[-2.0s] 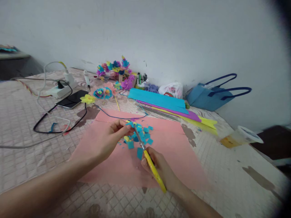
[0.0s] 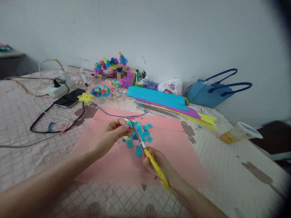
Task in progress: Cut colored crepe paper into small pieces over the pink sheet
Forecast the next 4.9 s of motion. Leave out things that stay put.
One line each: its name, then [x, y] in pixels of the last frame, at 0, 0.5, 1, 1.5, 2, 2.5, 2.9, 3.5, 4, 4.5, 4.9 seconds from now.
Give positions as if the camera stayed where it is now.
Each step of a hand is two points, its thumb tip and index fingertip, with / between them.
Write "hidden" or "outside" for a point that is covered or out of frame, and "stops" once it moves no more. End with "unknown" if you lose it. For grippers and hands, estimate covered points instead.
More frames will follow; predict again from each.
yellow-handled scissors: [145, 150] [145, 150] [157, 138] [155, 138] [154, 140] [155, 141] [157, 138] [157, 138] [155, 137] stops
small blue crepe paper piece: [129, 124] [129, 124] [140, 151] [142, 156] [143, 154] [143, 152] stops
left hand: [131, 126]/[126, 127] [131, 126]/[126, 127] [143, 151]/[139, 153] [145, 159]/[142, 160] [146, 153]/[143, 153] [145, 154]/[143, 151] [142, 153]/[142, 147] [136, 152]/[143, 153] [140, 156]/[142, 157] [144, 153]/[141, 153] [145, 153]/[142, 153]
right hand: [138, 159]/[147, 161] [139, 158]/[147, 161] [144, 152]/[148, 149] [145, 156]/[148, 150] [144, 156]/[148, 150] [145, 154]/[149, 148] [146, 151]/[150, 147] [146, 151]/[149, 148] [145, 152]/[148, 149] stops

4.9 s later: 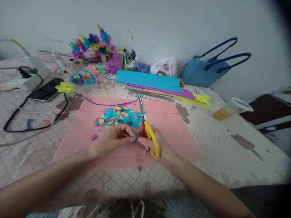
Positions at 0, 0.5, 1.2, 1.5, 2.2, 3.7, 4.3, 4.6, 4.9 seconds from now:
left hand: [137, 139]/[134, 139] [137, 138]/[133, 135] [137, 140]/[134, 135] [136, 140]/[134, 134] [136, 141]/[133, 135] [136, 135]/[134, 142] [138, 146]/[135, 147] [137, 148]/[134, 146] [137, 138]/[133, 142]

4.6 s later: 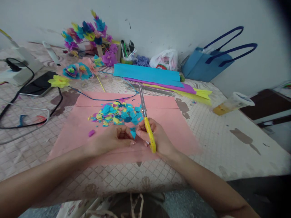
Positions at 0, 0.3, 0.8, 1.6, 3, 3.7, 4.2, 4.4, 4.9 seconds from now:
yellow-handled scissors: [145, 118] [145, 118] [144, 118] [144, 119] [145, 118] [146, 119] [141, 127] [139, 131] [139, 135]
small blue crepe paper piece: [133, 133] [133, 134] [133, 134] [133, 134] [133, 133] [133, 131] [122, 125] [118, 121] [113, 118]
left hand: [135, 143]/[133, 141] [135, 133]/[131, 138] [135, 133]/[130, 138] [134, 136]/[130, 140] [135, 141]/[132, 144] [136, 136]/[132, 138] [125, 125]/[121, 128] [121, 122]/[116, 124] [116, 120]/[110, 121]
right hand: [135, 133]/[141, 128] [135, 132]/[141, 128] [133, 135]/[139, 129] [136, 133]/[140, 129] [135, 135]/[140, 129] [134, 134]/[140, 128] [136, 137]/[140, 137] [134, 144]/[143, 142] [140, 149]/[142, 145]

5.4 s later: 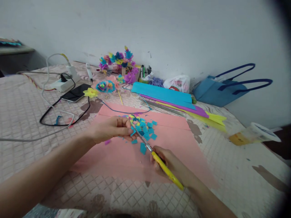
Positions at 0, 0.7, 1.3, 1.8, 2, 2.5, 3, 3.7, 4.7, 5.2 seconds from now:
yellow-handled scissors: [152, 152] [152, 152] [152, 152] [152, 152] [153, 148] [163, 135] [160, 135] [156, 138] [154, 139] [157, 137]
small blue crepe paper piece: [133, 131] [133, 131] [133, 132] [132, 132] [133, 132] [146, 151] [147, 151] [145, 153] [147, 152] [147, 152]
left hand: [136, 133]/[130, 133] [135, 133]/[130, 133] [135, 134]/[130, 134] [135, 133]/[130, 134] [136, 134]/[130, 134] [149, 152]/[144, 154] [150, 153]/[145, 154] [150, 149]/[144, 151] [151, 151]/[146, 152] [148, 156]/[145, 153]
right hand: [151, 167]/[153, 164] [151, 168]/[154, 164] [150, 159]/[154, 163] [149, 156]/[156, 163] [150, 161]/[154, 161] [149, 152]/[153, 147] [150, 154]/[152, 147] [148, 154]/[151, 147] [147, 156]/[150, 147] [149, 152]/[152, 145]

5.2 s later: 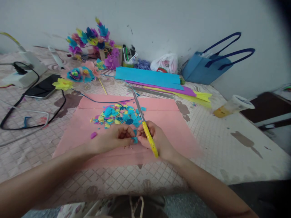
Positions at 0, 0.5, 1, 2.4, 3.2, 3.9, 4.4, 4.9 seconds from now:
yellow-handled scissors: [144, 122] [143, 123] [146, 120] [138, 132] stops
small blue crepe paper piece: [135, 139] [135, 133] [135, 133] [117, 110] stops
left hand: [136, 143]/[134, 140] [136, 131]/[132, 136] [137, 135]/[131, 139] [118, 109]/[115, 115] stops
right hand: [137, 139]/[140, 131] [132, 138]/[141, 131] [136, 133]/[141, 129] [129, 142]/[140, 142] [133, 142]/[141, 141] [137, 138]/[143, 140] [137, 144]/[143, 142] [135, 143]/[142, 143]

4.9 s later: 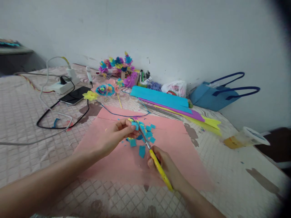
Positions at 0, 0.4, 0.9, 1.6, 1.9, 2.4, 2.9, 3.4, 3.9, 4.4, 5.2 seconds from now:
yellow-handled scissors: [151, 150] [151, 150] [151, 151] [152, 152] [152, 152] [152, 153] [152, 153] [152, 152] [150, 151] [149, 150] [154, 144]
small blue crepe paper piece: [135, 126] [135, 126] [135, 127] [134, 128] [133, 129] [133, 130] [133, 130] [134, 127] [135, 126] [135, 125] [139, 131]
left hand: [137, 126]/[132, 129] [136, 126]/[132, 130] [137, 126]/[133, 130] [136, 129]/[130, 130] [135, 129]/[130, 131] [135, 132]/[128, 132] [135, 131]/[129, 132] [135, 129]/[131, 132] [138, 127]/[133, 130] [137, 125]/[133, 130] [140, 131]/[136, 135]
right hand: [146, 160]/[152, 161] [149, 150]/[155, 159] [152, 151]/[156, 160] [150, 162]/[155, 163] [152, 153]/[157, 162] [147, 165]/[154, 166] [147, 165]/[157, 166] [147, 161]/[153, 165] [143, 160]/[150, 163] [141, 158]/[150, 161] [146, 152]/[151, 156]

